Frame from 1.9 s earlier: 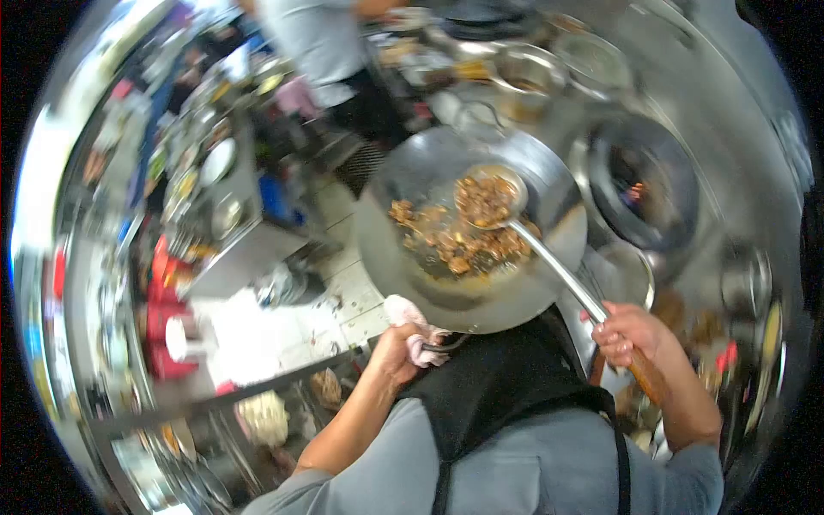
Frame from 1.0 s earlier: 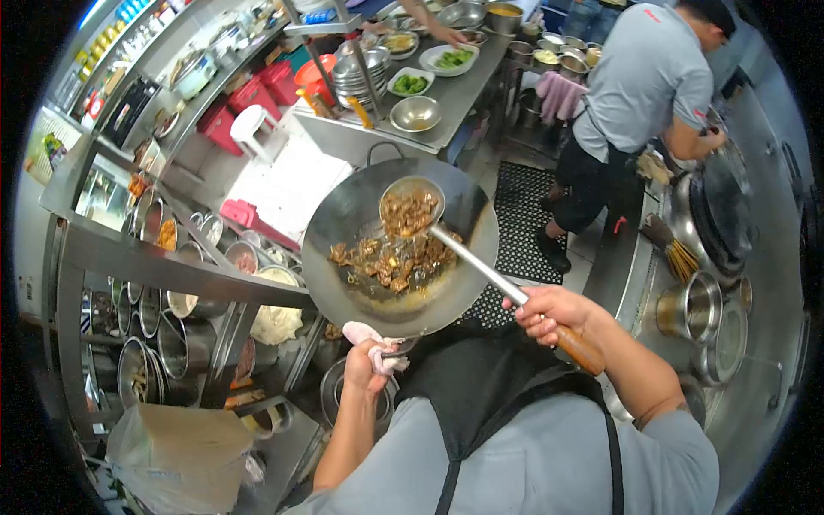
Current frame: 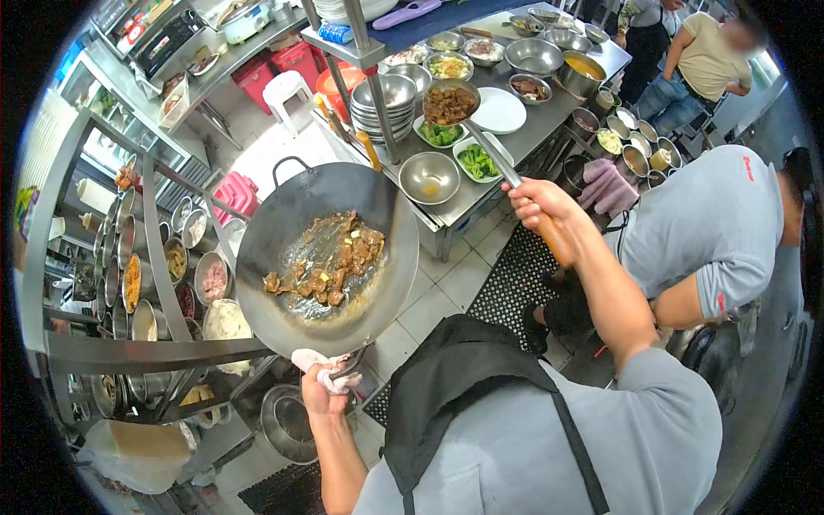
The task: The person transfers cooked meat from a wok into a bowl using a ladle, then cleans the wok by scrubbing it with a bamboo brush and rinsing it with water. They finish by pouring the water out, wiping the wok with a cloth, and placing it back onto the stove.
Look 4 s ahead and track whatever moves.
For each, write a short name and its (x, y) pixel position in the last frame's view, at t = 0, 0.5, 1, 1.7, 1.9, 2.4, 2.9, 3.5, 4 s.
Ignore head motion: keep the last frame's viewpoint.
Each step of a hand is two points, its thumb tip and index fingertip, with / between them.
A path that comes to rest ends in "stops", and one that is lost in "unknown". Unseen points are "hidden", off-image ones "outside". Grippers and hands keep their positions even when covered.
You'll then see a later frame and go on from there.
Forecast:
large steel wok: (327, 260) (329, 256) (331, 254) (339, 257) (338, 261) (327, 264) (324, 262) (302, 266) (285, 274)
steel ladle with wooden handle: (497, 162) (488, 159) (487, 156) (484, 153) (481, 150) (483, 146) (516, 194) (515, 212) (305, 277)
pink cloth: (323, 370) (328, 369) (328, 368) (333, 369) (331, 370) (315, 370) (311, 358) (307, 345) (304, 353)
cooked brown meat pieces: (330, 267) (331, 257) (333, 257) (341, 261) (340, 264) (328, 268) (328, 267) (305, 273) (285, 278)
left hand: (328, 366)/(331, 355) (330, 366)/(330, 352) (331, 364)/(330, 354) (335, 367)/(337, 353) (332, 367)/(334, 356) (317, 365)/(319, 358) (310, 351)/(311, 349) (304, 337)/(312, 338) (309, 346)/(314, 344)
right hand: (512, 193)/(509, 189) (498, 195)/(496, 188) (500, 192)/(500, 185) (495, 192)/(496, 183) (489, 190)/(490, 184) (486, 180)/(484, 174) (534, 251)/(538, 232) (540, 288)/(544, 258) (384, 293)/(355, 273)

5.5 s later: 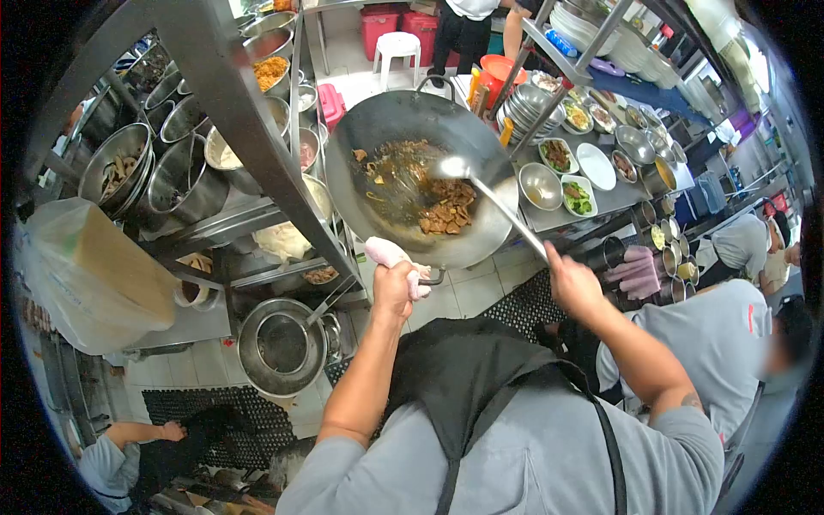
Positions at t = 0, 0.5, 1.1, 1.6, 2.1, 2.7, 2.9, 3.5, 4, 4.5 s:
large steel wok: (422, 179) (427, 183) (425, 176) (445, 184) (461, 177) (473, 173) (468, 173) (479, 176) stops
steel ladle with wooden handle: (510, 216) (465, 207) (508, 266) (479, 241) (632, 248) (619, 248) stops
pink cloth: (397, 263) (400, 265) (412, 257) (398, 264) (406, 259) (426, 257) (421, 256) (432, 253) stops
cooked brown meat pieces: (445, 206) (449, 219) (432, 217) (382, 174) (567, 156) (590, 194) (587, 195) stops
left hand: (410, 266)/(415, 263) (413, 267)/(416, 263) (427, 265)/(426, 258) (413, 270)/(417, 268) (411, 254)/(414, 254) (430, 250)/(430, 248) (426, 249)/(424, 247) (437, 250)/(434, 246) stops
right hand: (561, 273)/(553, 244) (535, 262)/(519, 230) (532, 301)/(522, 297) (511, 286)/(492, 277) (642, 296)/(629, 280) (614, 282)/(613, 274) (615, 284)/(619, 272) stops

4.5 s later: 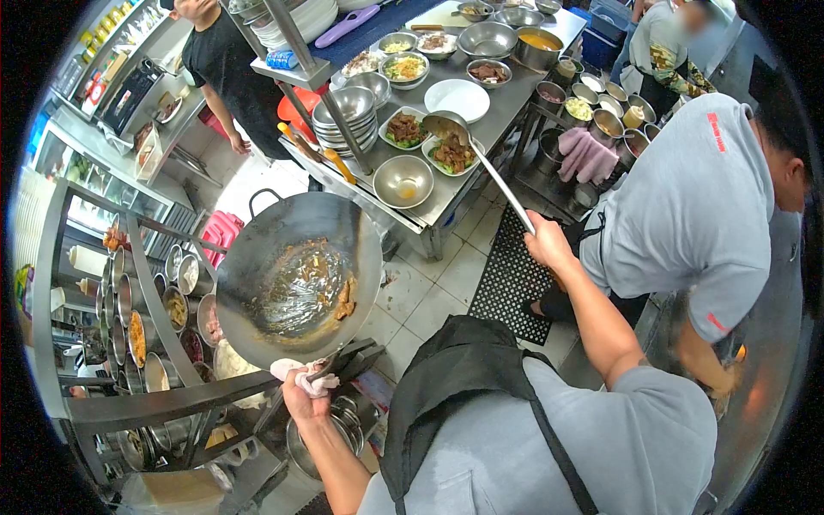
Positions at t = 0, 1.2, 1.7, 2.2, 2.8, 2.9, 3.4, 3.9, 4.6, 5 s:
large steel wok: (299, 282) (273, 299) (259, 333) (247, 341) (258, 329) (263, 336) (266, 330) (281, 332) (309, 285) (310, 270)
steel ladle with wooden handle: (505, 191) (436, 238) (406, 320) (392, 327) (329, 399) (323, 396) (374, 363) (327, 373) (458, 142) (457, 138)
pink cloth: (304, 376) (308, 367) (308, 382) (300, 382) (321, 375) (319, 378) (329, 376) (319, 393) (323, 383) (323, 374)
left hand: (299, 368)/(300, 365) (313, 363)/(316, 356) (316, 379)/(316, 374) (309, 380)/(310, 376) (331, 377)/(328, 371) (331, 380)/(329, 375) (341, 381)/(337, 372) (328, 388)/(331, 386) (324, 377)/(326, 375) (325, 369)/(323, 367)
right hand: (530, 235)/(528, 212) (498, 290)/(490, 263) (483, 340)/(450, 317) (472, 358)/(444, 331) (365, 425)/(364, 416) (363, 415)/(355, 412) (408, 397)/(407, 383) (375, 397)/(358, 391) (480, 171)/(475, 155) (492, 176)/(492, 161)

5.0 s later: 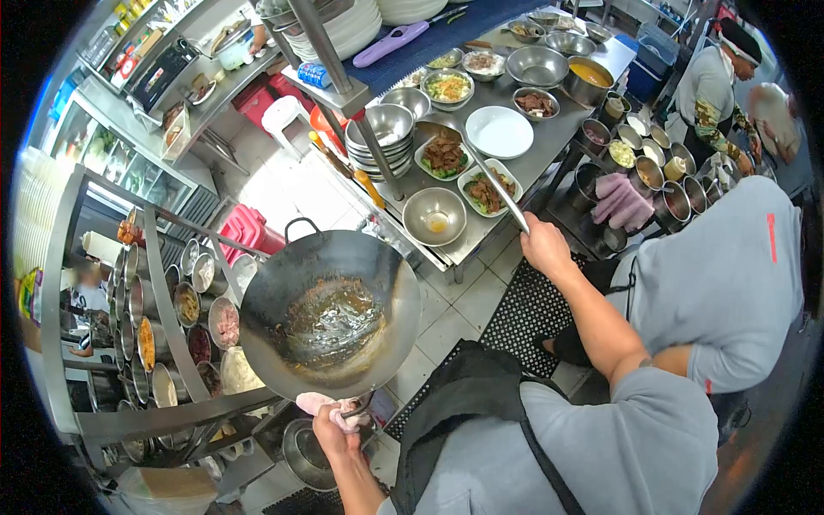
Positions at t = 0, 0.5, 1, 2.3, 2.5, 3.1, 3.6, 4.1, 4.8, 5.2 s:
large steel wok: (330, 315) (336, 317) (341, 362) outside outside outside outside outside outside outside
steel ladle with wooden handle: (497, 188) (502, 198) (512, 264) outside hidden outside outside outside outside outside
pink cloth: (331, 409) (328, 411) (316, 443) outside outside outside (548, 509) (575, 495) outside outside
left hand: (333, 405)/(332, 402) (330, 405)/(329, 402) (318, 445)/(319, 431) outside outside outside outside (583, 503)/(577, 501) outside outside
right hand: (528, 235)/(529, 217) (522, 248)/(526, 232) (518, 328)/(517, 317) unknown

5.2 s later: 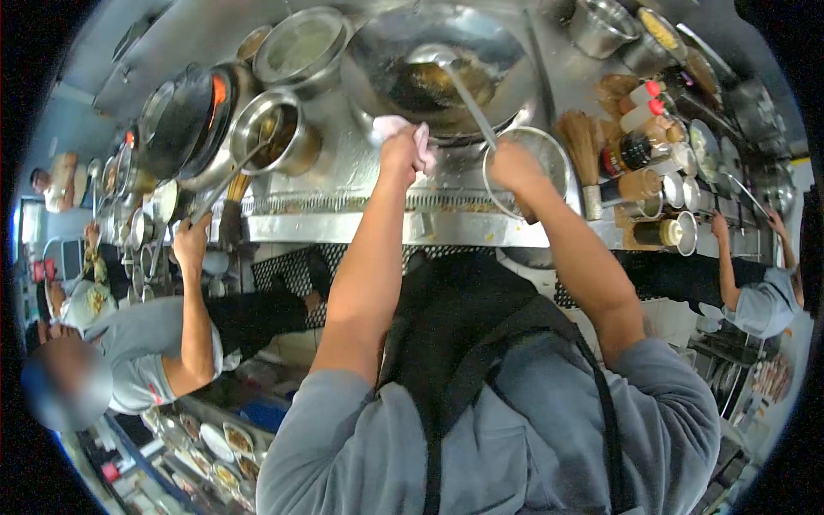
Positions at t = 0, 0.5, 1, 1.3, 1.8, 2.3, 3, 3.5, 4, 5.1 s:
pink cloth: (404, 139) (377, 217) stops
left hand: (414, 126)/(423, 133) (375, 215)/(353, 219) (262, 400)/(271, 401) (250, 442)/(255, 444) (327, 397)/(324, 394) (345, 412)/(349, 413) (229, 409)/(233, 404) (365, 400)/(367, 399) (273, 365)/(274, 366) (311, 390)/(308, 387)
right hand: (493, 163)/(501, 155) (519, 259)/(519, 261) (471, 233)/(475, 234) (416, 224)/(422, 225) (399, 266)/(407, 267) (234, 321)/(231, 302) (228, 269)/(233, 269) (360, 239)/(363, 235) (377, 223)/(380, 221) (499, 246)/(507, 246)

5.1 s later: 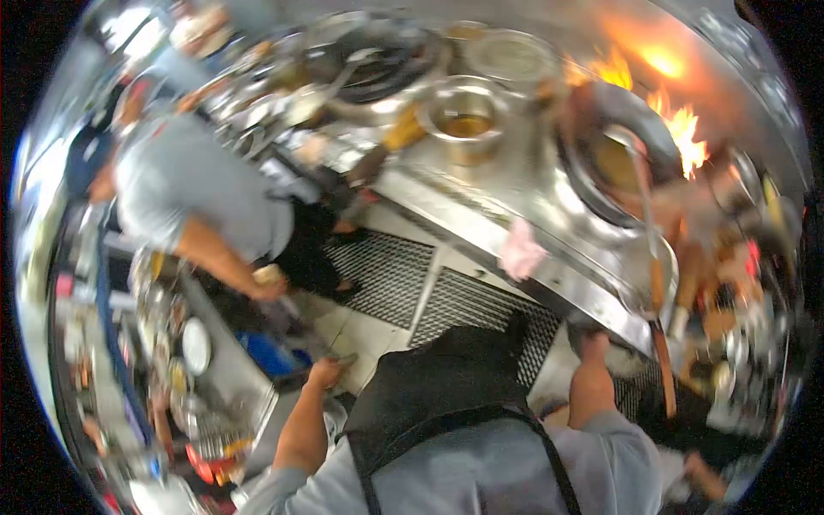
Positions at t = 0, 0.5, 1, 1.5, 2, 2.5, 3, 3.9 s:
steel ladle with wooden handle: (645, 212) (648, 210) (642, 219) (596, 163) (588, 160) (584, 158) (583, 160) (583, 166)
bamboo wok brush: (686, 283) (686, 283) (686, 283) (689, 276) (645, 170) (650, 143) (645, 155) (639, 150)
left hand: (344, 369)/(340, 364) (464, 295)/(456, 288) (663, 258)/(663, 265) (571, 179)/(564, 173) (593, 154)/(571, 155) (588, 156)/(563, 158) (590, 157)/(567, 156) (582, 160)/(560, 159)
right hand: (586, 330)/(591, 333) (661, 282)/(678, 272) (679, 272)/(666, 263) (668, 304)/(687, 295) (676, 199)/(672, 182) (672, 164)/(670, 159) (674, 172)/(670, 168) (664, 169)/(663, 164)

